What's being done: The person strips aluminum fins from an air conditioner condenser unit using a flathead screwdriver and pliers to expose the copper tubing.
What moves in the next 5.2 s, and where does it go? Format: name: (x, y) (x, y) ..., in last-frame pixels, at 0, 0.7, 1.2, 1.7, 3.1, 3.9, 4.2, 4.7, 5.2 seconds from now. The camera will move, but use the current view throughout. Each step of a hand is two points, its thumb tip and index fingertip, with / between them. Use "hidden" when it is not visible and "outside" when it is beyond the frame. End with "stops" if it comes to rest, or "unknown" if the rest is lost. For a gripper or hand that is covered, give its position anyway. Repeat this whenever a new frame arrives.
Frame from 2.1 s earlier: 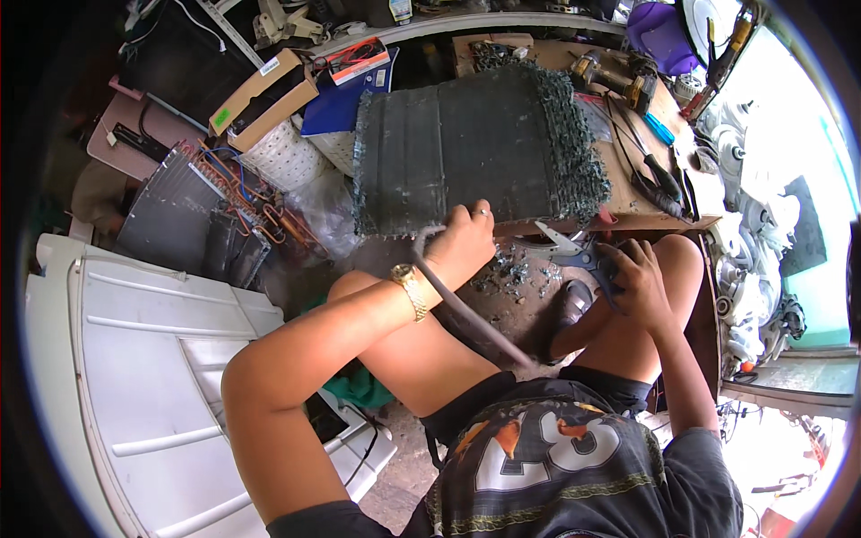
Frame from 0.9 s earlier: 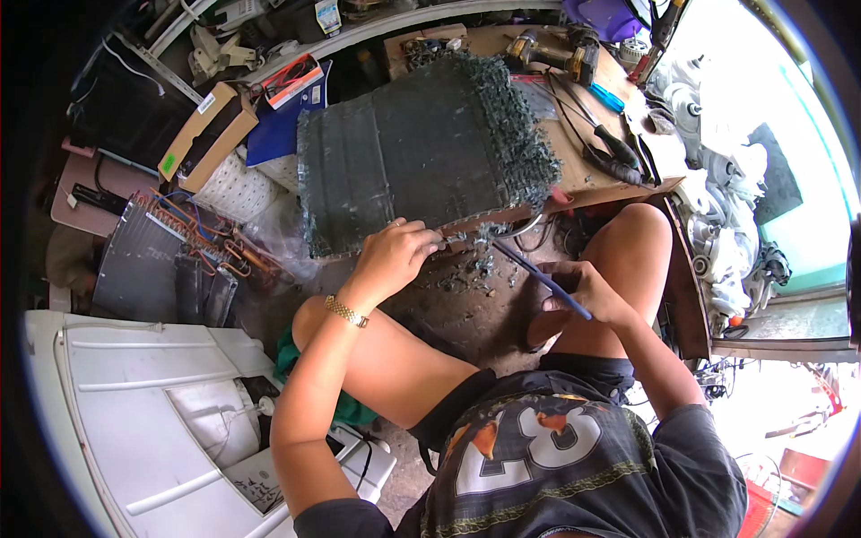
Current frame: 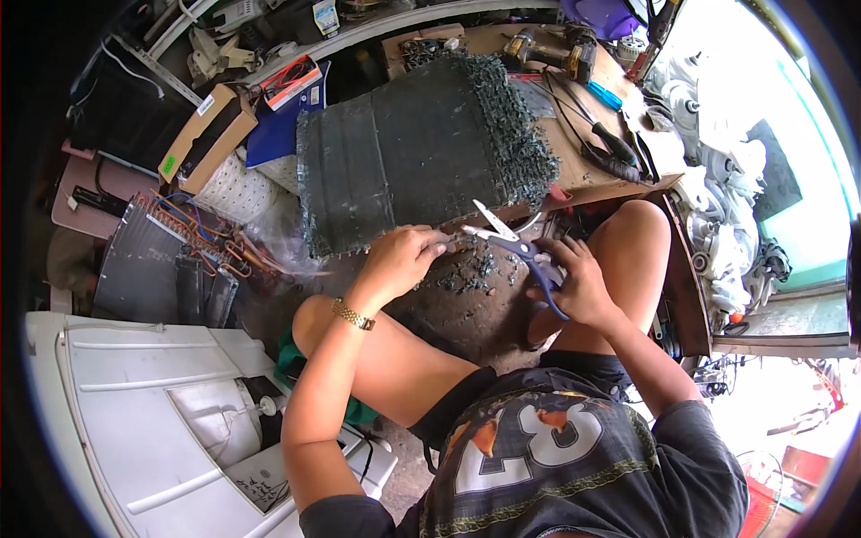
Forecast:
blue-handled scissors: (522, 253) (513, 247) (518, 253) (502, 200) (533, 212) (506, 232) (509, 245) (499, 253) (526, 224)
thin bent copper tube: (433, 242) (435, 244) (438, 236) (458, 217) (484, 201) (454, 217) (442, 224) (425, 209) (478, 182)
left hand: (439, 246)/(442, 242) (451, 251)/(452, 250) (454, 235)/(449, 229) (465, 227)/(466, 216) (486, 212)/(492, 201) (460, 219)/(457, 207) (448, 229)/(444, 216) (429, 210)/(431, 212) (485, 191)/(475, 182)
right hand: (536, 293)/(539, 247) (549, 275)/(534, 232) (509, 286)/(512, 256) (500, 253)/(524, 195) (527, 249)/(515, 220) (511, 271)/(515, 219) (516, 270)/(505, 271) (504, 282)/(487, 256) (503, 256)/(512, 213)

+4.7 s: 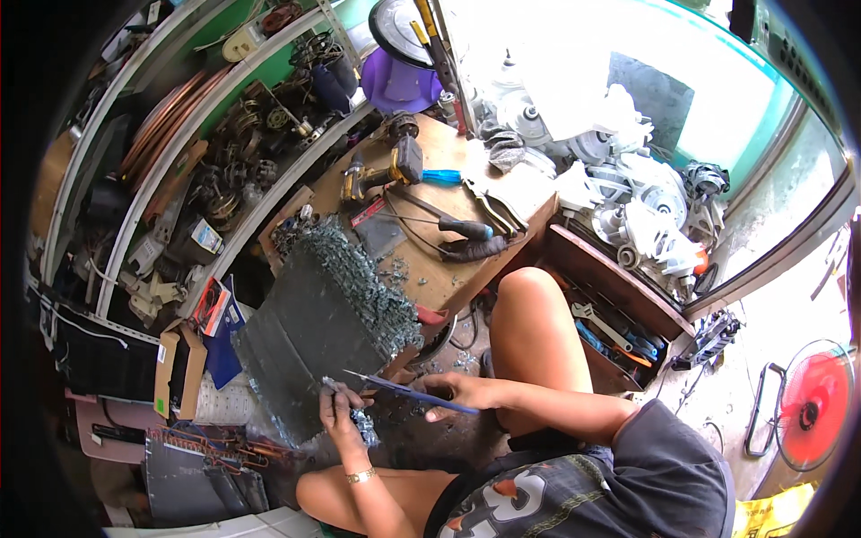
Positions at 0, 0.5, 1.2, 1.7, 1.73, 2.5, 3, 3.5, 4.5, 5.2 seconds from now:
blue-handled scissors: (413, 393) (417, 362) (414, 350) (399, 359) (399, 358) (381, 373) (400, 382) (397, 393) (395, 403) (400, 400)
thin bent copper tube: (339, 390) (356, 357) (362, 368) (363, 387) (361, 386) (364, 383) (352, 392) (356, 386) (359, 391) (364, 393)
left hand: (340, 391)/(346, 389) (364, 362)/(356, 357) (329, 360)/(331, 353) (328, 389)/(326, 382) (326, 390)/(325, 384) (377, 398)/(379, 382) (359, 401)/(362, 396) (365, 406)/(365, 394) (369, 405)/(375, 401) (376, 406)/(381, 402)
right hand: (423, 418)/(410, 396) (413, 398)/(405, 356) (407, 390)/(402, 359) (405, 398)/(395, 372) (405, 397)/(395, 371) (395, 410)/(380, 378) (425, 413)/(405, 368) (429, 410)/(402, 376) (421, 433)/(397, 393) (432, 422)/(404, 388)

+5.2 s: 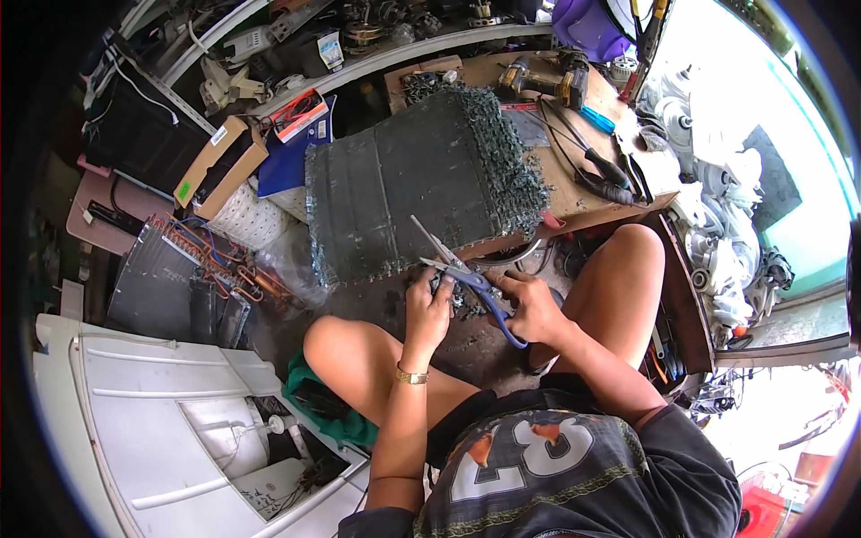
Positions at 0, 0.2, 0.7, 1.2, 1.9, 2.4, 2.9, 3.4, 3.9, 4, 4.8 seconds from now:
blue-handled scissors: (475, 282) (475, 283) (477, 284) (475, 281) (479, 283) (482, 291) (476, 281) (482, 292) (479, 290) (477, 287) (496, 272)
thin bent copper tube: (443, 258) (445, 258) (445, 260) (445, 260) (448, 263) (446, 263) (441, 257) (461, 284) (461, 284) (461, 287) (456, 273)
right hand: (494, 320)/(488, 272) (484, 328)/(486, 277) (489, 322)/(489, 274) (481, 323)/(490, 263) (483, 330)/(485, 273) (482, 333)/(480, 282) (486, 328)/(489, 266) (484, 336)/(481, 282) (485, 331)/(482, 291) (488, 328)/(485, 287) (485, 306)/(491, 292)

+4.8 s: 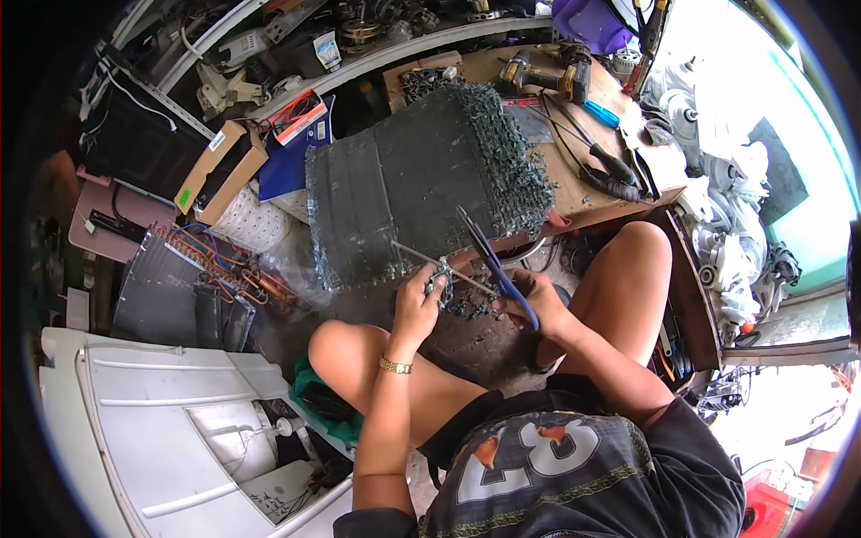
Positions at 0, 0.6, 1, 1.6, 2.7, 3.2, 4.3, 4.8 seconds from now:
blue-handled scissors: (500, 273) (498, 275) (506, 274) (485, 284) (483, 284) (485, 285) (501, 268) (469, 253)
thin bent copper tube: (460, 274) (461, 272) (477, 286) (456, 270) (456, 267) (450, 276) (426, 278) (425, 279)
left hand: (442, 276)/(441, 272) (450, 273)/(435, 271) (427, 295)/(427, 283) (465, 288)/(469, 282) (460, 279)/(468, 292) (445, 278)/(458, 289) (419, 276)/(427, 267) (418, 278)/(428, 277)
right hand: (490, 307)/(496, 293) (490, 313)/(496, 301) (502, 305)/(508, 282) (492, 315)/(496, 285) (504, 316)/(497, 277) (504, 317)/(502, 275) (530, 280)/(509, 257) (497, 251)/(485, 235)

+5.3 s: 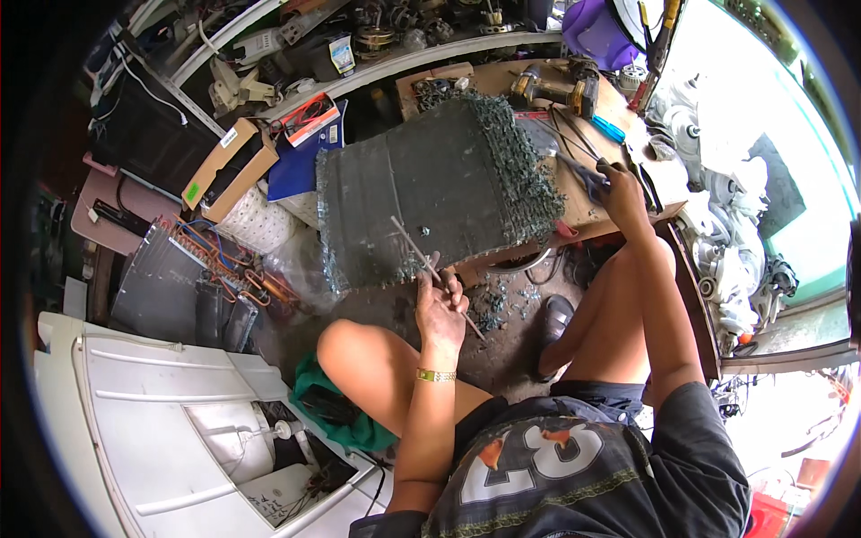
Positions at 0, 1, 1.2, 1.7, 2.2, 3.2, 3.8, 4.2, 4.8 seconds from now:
thin bent copper tube: (439, 278) (486, 269) (486, 303) (489, 284) (484, 295) (510, 278) (281, 337) (291, 407) hidden
left hand: (420, 273)/(439, 257) (465, 298)/(450, 293) (474, 304)/(465, 295) (468, 276)/(469, 289) (447, 273)/(452, 273) (514, 291)/(515, 280) (258, 330)/(269, 301) (287, 398)/(293, 400) (285, 310)/(276, 309)
right hand: (597, 186)/(598, 164) (518, 284)/(524, 287) (506, 307)/(503, 298) (512, 302)/(507, 303) (503, 317)/(505, 288) (514, 263)/(506, 252) (599, 214)/(579, 200) (588, 215)/(572, 199) (551, 218)/(563, 190)

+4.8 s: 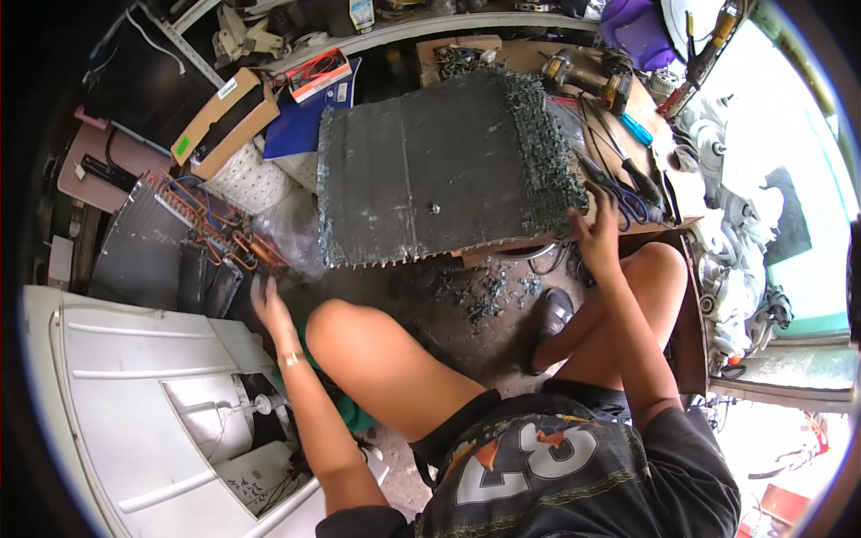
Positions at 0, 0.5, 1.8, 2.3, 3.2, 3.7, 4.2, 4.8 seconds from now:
gray finned condenser panel: (444, 168) (436, 171) (403, 184) (409, 189) stops
black-handled flathead screwdriver: (628, 165) (628, 165) (628, 165) (624, 160) (537, 118) (500, 105) (504, 120) (504, 131)
left hand: (273, 278)/(262, 275) (315, 191)/(314, 198) (441, 193)/(428, 163) (529, 207)/(509, 171) (535, 206)/(516, 169) (538, 211)/(519, 174) (533, 206)/(515, 169) (532, 207)/(514, 169)
right hand: (569, 212)/(586, 185) (545, 197)/(561, 170) (499, 217)/(499, 187) (628, 184)/(631, 161) (543, 128)/(532, 115) (529, 120)/(519, 114) (529, 146)/(522, 137) (532, 163)/(520, 141)

